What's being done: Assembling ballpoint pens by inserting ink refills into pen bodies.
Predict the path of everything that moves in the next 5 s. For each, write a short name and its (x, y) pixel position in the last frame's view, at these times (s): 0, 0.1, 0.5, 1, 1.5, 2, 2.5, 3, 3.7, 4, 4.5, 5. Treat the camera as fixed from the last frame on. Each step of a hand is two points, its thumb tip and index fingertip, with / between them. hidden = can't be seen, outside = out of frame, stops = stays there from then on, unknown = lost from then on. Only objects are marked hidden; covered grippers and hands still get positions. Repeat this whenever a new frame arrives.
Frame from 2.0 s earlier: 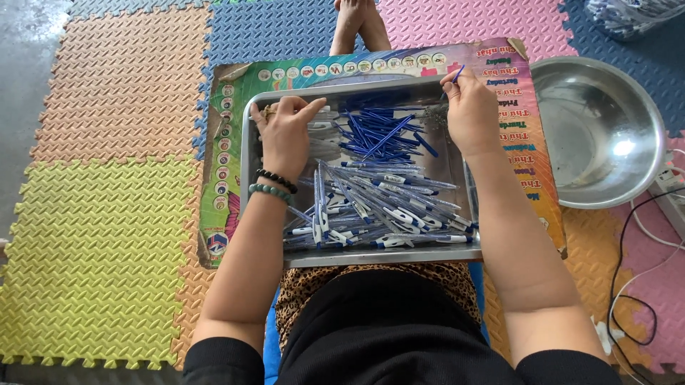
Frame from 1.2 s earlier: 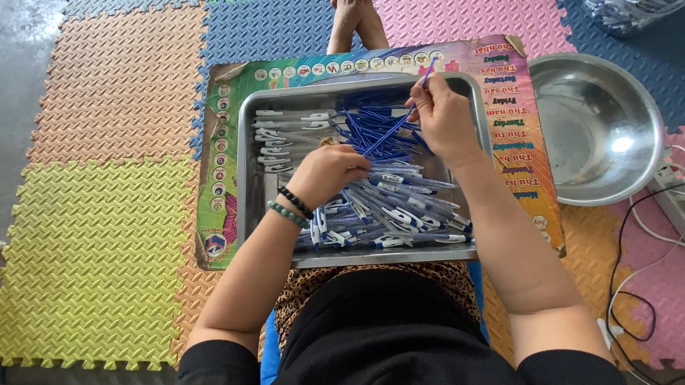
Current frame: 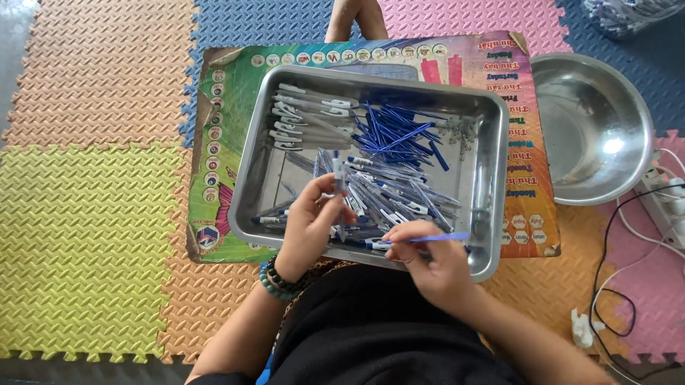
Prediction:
thin blue ink refill: (426, 238) (430, 250) (450, 226) (433, 225) (418, 224) (439, 212) (446, 205) (462, 166) (424, 138) (418, 148) (422, 139) (394, 122)
clear pen body with white clip: (340, 192) (335, 196) (349, 212) (368, 225) (371, 225) (380, 214) (382, 204) (392, 219) (369, 199) (361, 198) (352, 202) (341, 205)
left hand: (337, 198)/(341, 177) (335, 200)/(340, 180) (346, 218)/(347, 188) (365, 227)/(368, 200) (372, 231)/(367, 200) (383, 214)/(376, 179) (385, 202)/(383, 171) (394, 221)/(400, 192) (370, 183)/(370, 161) (364, 178)/(372, 167) (358, 183)/(370, 178) (346, 186)/(357, 182)
right hand: (390, 241)/(390, 239) (394, 244)/(393, 242) (427, 224)/(421, 223) (392, 222)/(401, 221) (378, 218)/(389, 220) (389, 202)/(404, 203) (401, 189)/(408, 187) (414, 161)/(408, 166) (389, 132)/(379, 149) (385, 146)/(380, 160) (392, 140)/(382, 151) (375, 139)/(376, 144)

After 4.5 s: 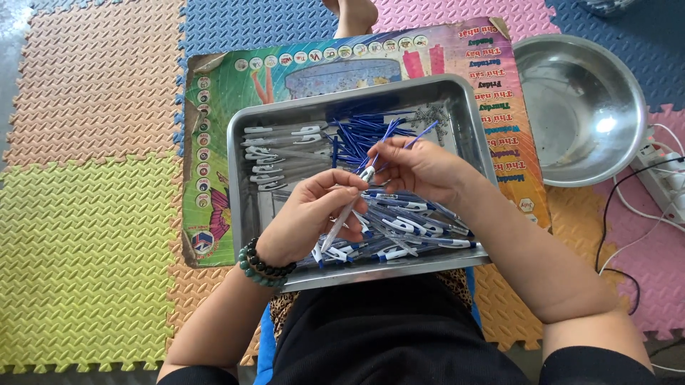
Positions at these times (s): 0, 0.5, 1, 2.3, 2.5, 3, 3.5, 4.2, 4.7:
thin blue ink refill: (414, 140) (385, 125) hidden (439, 95) (442, 101) (459, 134) (442, 160) (425, 188) (418, 193)
clear pen body with white clip: (347, 209) (336, 212) (288, 168) (294, 152) stops
left hand: (352, 189)/(363, 183) (340, 193)/(351, 188) (288, 166)/(280, 133) (348, 190)/(353, 189) (367, 191)/(367, 194) (361, 188)/(373, 197) (315, 231)/(325, 228) (376, 201)/(374, 171) (377, 202)/(372, 171)
right hand: (384, 142)/(374, 154) (366, 143)/(367, 148) (351, 164)/(346, 160) (445, 100)/(444, 91) (432, 109)/(432, 103) (435, 132)/(423, 152) (399, 174)/(402, 168) (379, 197)/(388, 190) (376, 193)/(386, 189)

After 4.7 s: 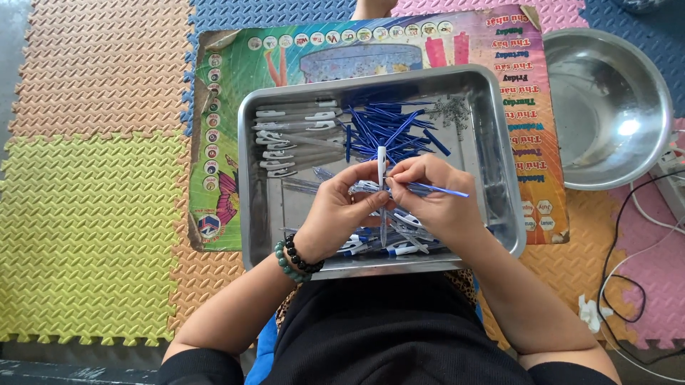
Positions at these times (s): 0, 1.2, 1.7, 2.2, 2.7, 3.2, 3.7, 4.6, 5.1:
thin blue ink refill: (430, 187) (504, 149) (429, 171) (440, 160) (442, 158) (511, 112) (502, 104) (440, 195) (452, 215)
clear pen body with white clip: (382, 196) (385, 230) (378, 208) (368, 218) (362, 214) (317, 157) (291, 136) (285, 126) (285, 126)
thin blue ink refill: hidden hidden hidden (394, 162) (401, 158) (492, 82) (490, 76) hidden hidden
left hand: (386, 194)/(382, 161) (388, 228)/(401, 198) (375, 192)/(383, 173) (371, 194)/(378, 183) (367, 189)/(375, 180) (324, 168)/(321, 132) (292, 141)/(295, 127) (333, 186)/(345, 180) (341, 205)/(352, 185)
right hand: (386, 185)/(397, 181) (464, 118)/(450, 117) (402, 158)/(380, 171) (408, 149)/(391, 153) (411, 151)/(403, 152) (479, 84)/(477, 88) (482, 79)/(487, 79) (409, 165)/(396, 141) (431, 196)/(427, 184)

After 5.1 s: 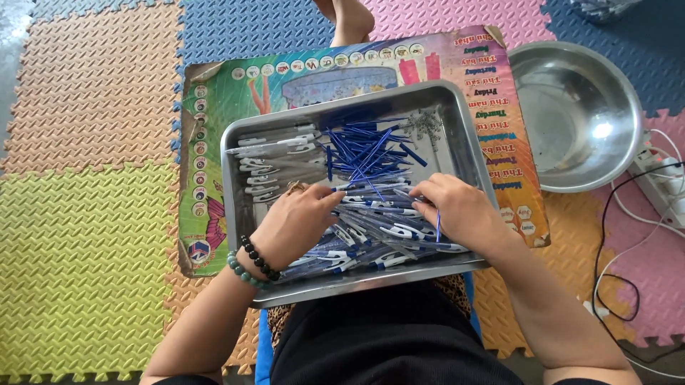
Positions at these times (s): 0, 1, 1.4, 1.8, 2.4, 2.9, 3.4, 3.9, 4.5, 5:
thin blue ink refill: (438, 221) (387, 288) (418, 285) (418, 292) (435, 173) (418, 189) (417, 199) (415, 205) (423, 209) (435, 166)
clear pen body with white clip: hidden (362, 223) (339, 215) (346, 210) (359, 211) (366, 219) (367, 218) (367, 219) (369, 216) (377, 229)
left hand: (331, 218)/(341, 198) (367, 219)/(371, 190) (351, 201)/(353, 175) (354, 206)/(358, 179) (350, 199)/(362, 167) (366, 210)/(367, 184) (363, 209)/(366, 181) (365, 211)/(366, 182) (366, 209)/(366, 180) (376, 223)/(382, 194)
right hand: (417, 205)/(412, 194) (349, 256)/(341, 249) (377, 247)/(376, 242) (382, 258)/(382, 255) (398, 187)/(406, 185) (376, 203)/(380, 196) (370, 208)/(382, 201) (367, 208)/(380, 204) (377, 203)/(381, 196) (388, 176)/(393, 184)

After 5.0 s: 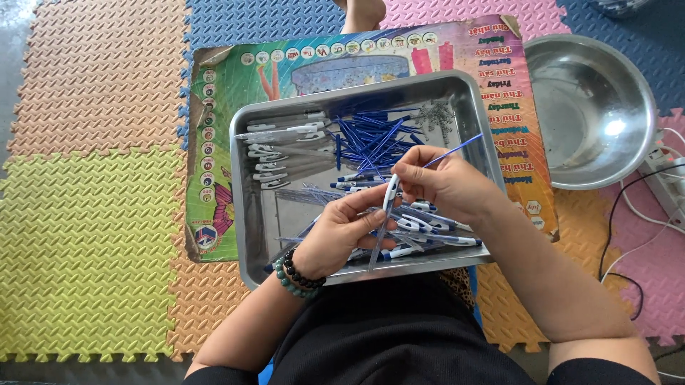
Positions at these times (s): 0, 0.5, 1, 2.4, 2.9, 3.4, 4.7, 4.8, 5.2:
thin blue ink refill: (445, 155) (452, 104) (406, 157) (476, 102) (427, 133) (417, 169) (425, 188) (429, 188) (426, 198)
clear pen body with white clip: (383, 219) (376, 221) (359, 205) (287, 151) (298, 158) hidden hidden hidden hidden
thin blue ink refill: hidden hidden (366, 163) (449, 88) hidden hidden hidden hidden hidden
left hand: (382, 213)/(389, 184) (374, 204)/(374, 169) (352, 186)/(364, 169) (290, 158)/(275, 121) (295, 156)/(303, 143) (343, 185)/(347, 175) (382, 217)/(374, 173) stops
right hand: (396, 165)/(401, 173) (401, 110)/(399, 111) (373, 159)/(364, 175) (440, 89)/(431, 100) (410, 131)/(410, 129) (417, 172)/(419, 169) (385, 202)/(390, 195) stops

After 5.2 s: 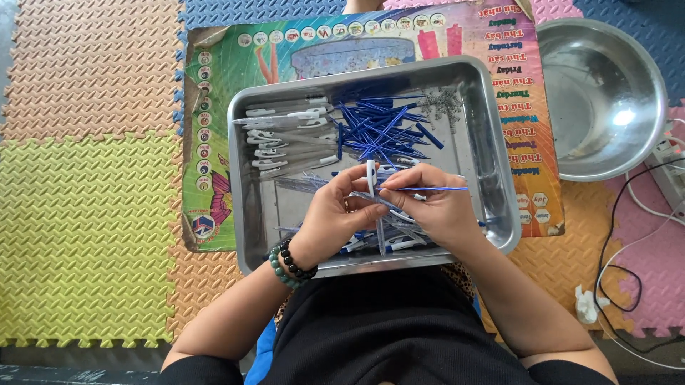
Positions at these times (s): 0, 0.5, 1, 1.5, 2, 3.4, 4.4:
thin blue ink refill: (426, 189) (425, 191) (444, 185) (453, 167) (511, 155) hidden hidden
clear pen body with white clip: (377, 206) (378, 207) (381, 210) (390, 232) (378, 249) (351, 227) (294, 154)
thin blue ink refill: hidden hidden hidden hidden (408, 182) (402, 165) (483, 89)
blue pen plunger: hidden hidden hidden (406, 181) (461, 138) hidden hidden
left hand: (383, 208)/(372, 163) (383, 209)/(373, 166) (388, 212)/(379, 171) (395, 239)/(400, 203) (384, 255)/(398, 195) (363, 203)/(372, 195) (302, 147)/(307, 145)
right hand: (382, 195)/(388, 189) (380, 197)/(388, 191) (395, 185)/(400, 179) (413, 159)/(407, 171) (492, 122)/(476, 124) (404, 167)/(398, 175) (479, 88)/(462, 89)

